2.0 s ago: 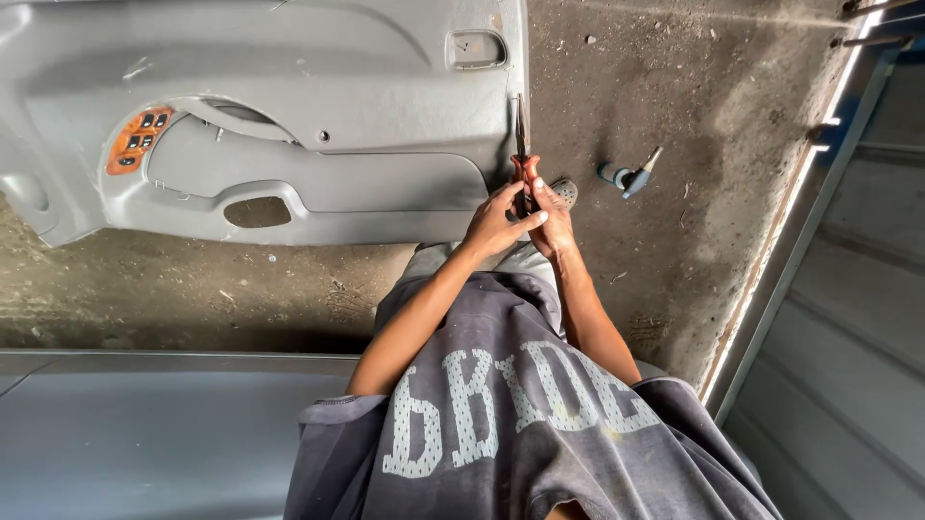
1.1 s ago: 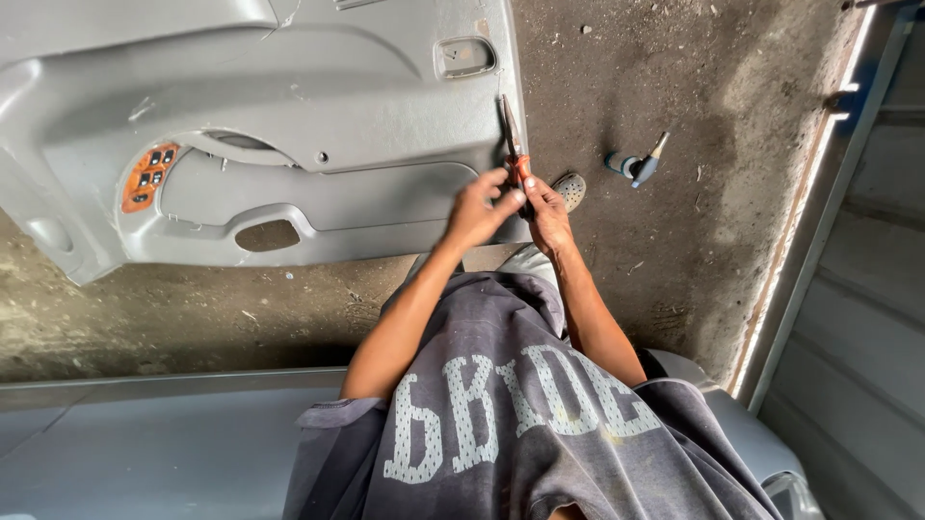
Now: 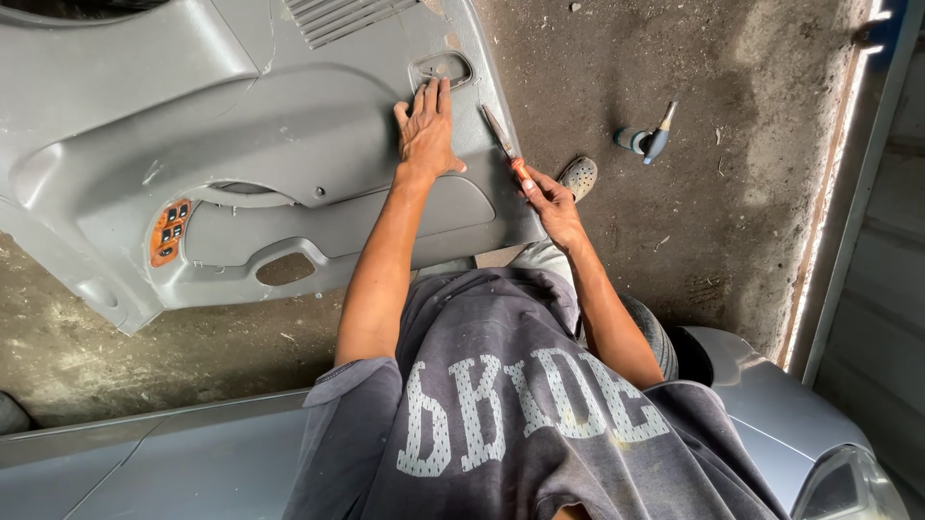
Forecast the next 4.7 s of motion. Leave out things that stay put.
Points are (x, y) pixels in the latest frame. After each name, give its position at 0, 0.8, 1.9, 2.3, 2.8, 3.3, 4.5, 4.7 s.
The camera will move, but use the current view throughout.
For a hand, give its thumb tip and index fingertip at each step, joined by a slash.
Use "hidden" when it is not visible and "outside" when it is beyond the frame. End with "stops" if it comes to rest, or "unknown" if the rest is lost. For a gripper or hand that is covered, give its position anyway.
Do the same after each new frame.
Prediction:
left hand: (463, 171)/(442, 79) (463, 168)/(439, 76) (464, 169)/(442, 80) (460, 168)/(444, 80) (457, 164)/(441, 82) (457, 164)/(438, 80) (408, 193)/(382, 170) (408, 196)/(382, 174)

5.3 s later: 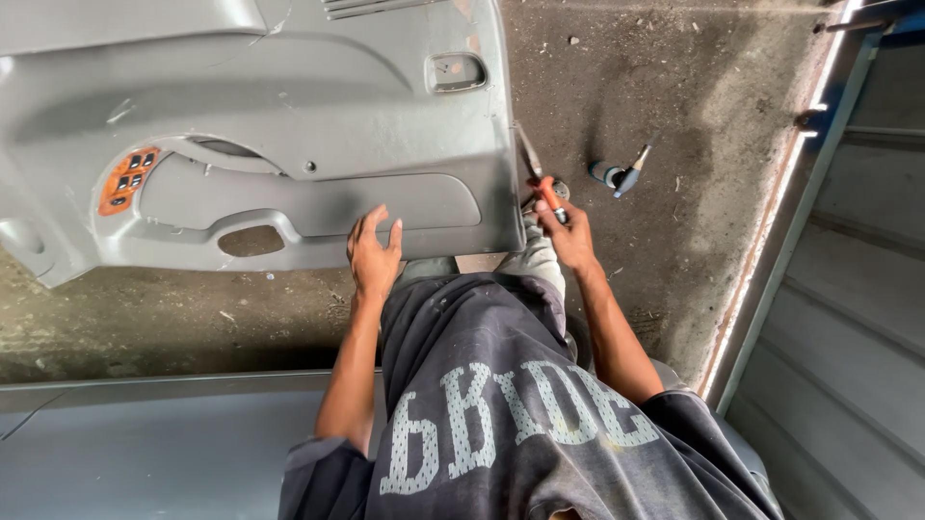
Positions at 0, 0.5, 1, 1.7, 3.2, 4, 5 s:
orange-handled needle-nose pliers: (542, 179) (643, 125) (644, 115) (640, 115) (622, 121) (595, 121) (593, 125)
left hand: (397, 224)/(381, 206) (467, 280)/(448, 270) (501, 262)/(461, 256) (507, 262)/(472, 256) (620, 149)/(618, 164) (608, 123)/(618, 138) (608, 125)/(617, 140)
right hand: (539, 204)/(536, 204) (652, 123)/(637, 139) (640, 109)/(653, 135) (636, 113)/(652, 133) (623, 122)/(630, 137) (595, 130)/(609, 138) (595, 133)/(607, 136)

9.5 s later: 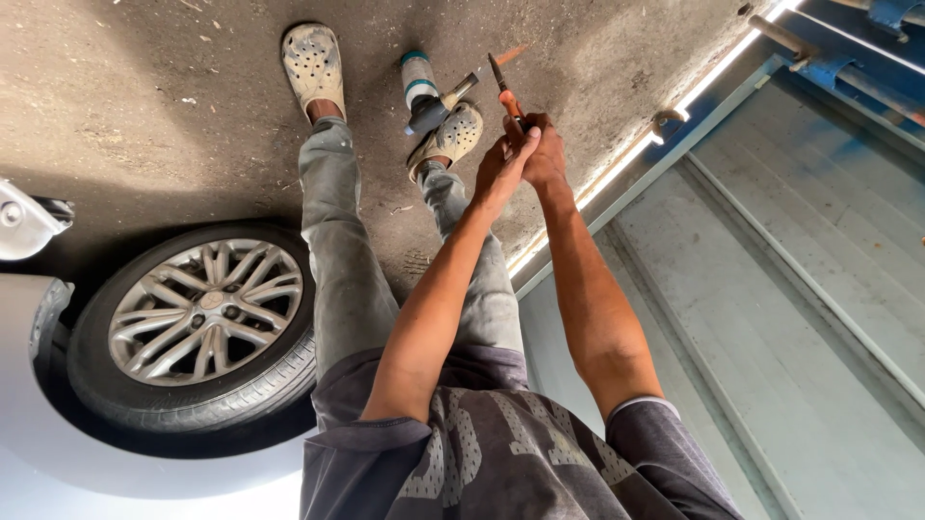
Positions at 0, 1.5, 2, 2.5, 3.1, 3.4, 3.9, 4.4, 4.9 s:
orange-handled needle-nose pliers: (507, 98) (367, 189) (358, 176) (353, 188) (396, 168) (421, 176) (439, 160) (433, 164) (462, 161)
left hand: (536, 133)/(526, 143) (402, 357)/(321, 217) (388, 347)/(306, 205) (384, 365)/(292, 217) (398, 318)/(339, 176) (414, 307)/(362, 171) (445, 282)/(395, 170) (458, 267)/(412, 206) (484, 238)/(432, 202)
right hand: (504, 119)/(527, 123) (391, 350)/(350, 198) (393, 312)/(355, 194) (389, 323)/(350, 202) (379, 297)/(347, 213) (400, 302)/(363, 223) (413, 267)/(402, 201) (409, 257)/(391, 214) (434, 248)/(417, 208)

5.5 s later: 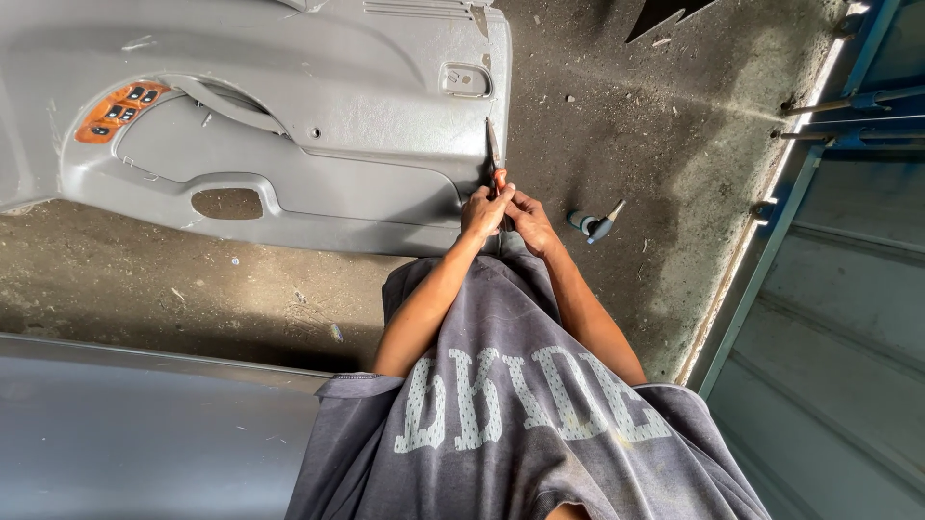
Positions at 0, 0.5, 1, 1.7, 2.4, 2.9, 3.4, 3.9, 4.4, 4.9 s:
orange-handled needle-nose pliers: (497, 169) (491, 170) (491, 170) (501, 160) (502, 161) (505, 160) (506, 161) (501, 159) (511, 157) (504, 160)
left hand: (513, 184)/(498, 193) (496, 173)/(503, 198) (488, 172)/(504, 183) (472, 183)/(481, 195) (470, 187)/(481, 200) stops
right hand: (503, 200)/(494, 196) (485, 199)/(499, 172) (488, 199)/(504, 170) (501, 184)/(510, 158) (501, 182)/(510, 155) (502, 184)/(510, 156) (503, 183)/(510, 156) (503, 183)/(506, 156) (508, 182)/(514, 156) (504, 185)/(509, 165)

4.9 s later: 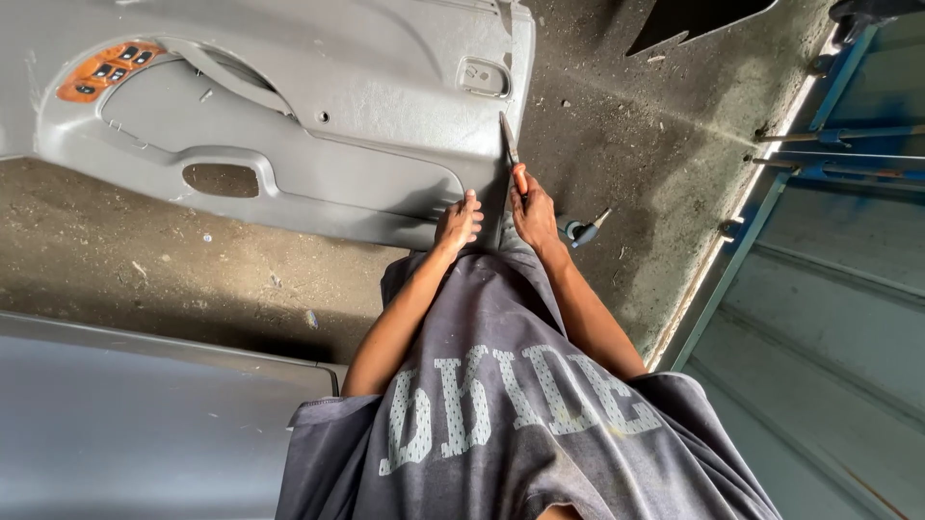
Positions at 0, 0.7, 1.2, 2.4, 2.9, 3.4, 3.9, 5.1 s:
orange-handled needle-nose pliers: (517, 166) (521, 164) (504, 180) (370, 202) (371, 202) (391, 260) (421, 291) (586, 369)
small metal wire piece: hidden hidden hidden hidden hidden (323, 217) (355, 246) (546, 315)
left hand: (471, 190)/(479, 205) (460, 190)/(470, 202) (394, 218)/(402, 222) (195, 160)/(184, 159) (236, 163)/(234, 153) (318, 230)/(322, 215) (355, 262)/(362, 245) (538, 326)/(541, 312)
right hand: (515, 191)/(522, 172) (515, 188)/(522, 170) (503, 200)/(505, 185) (378, 219)/(373, 199) (379, 223)/(381, 205) (404, 287)/(396, 259) (432, 319)/(418, 292) (594, 394)/(575, 370)

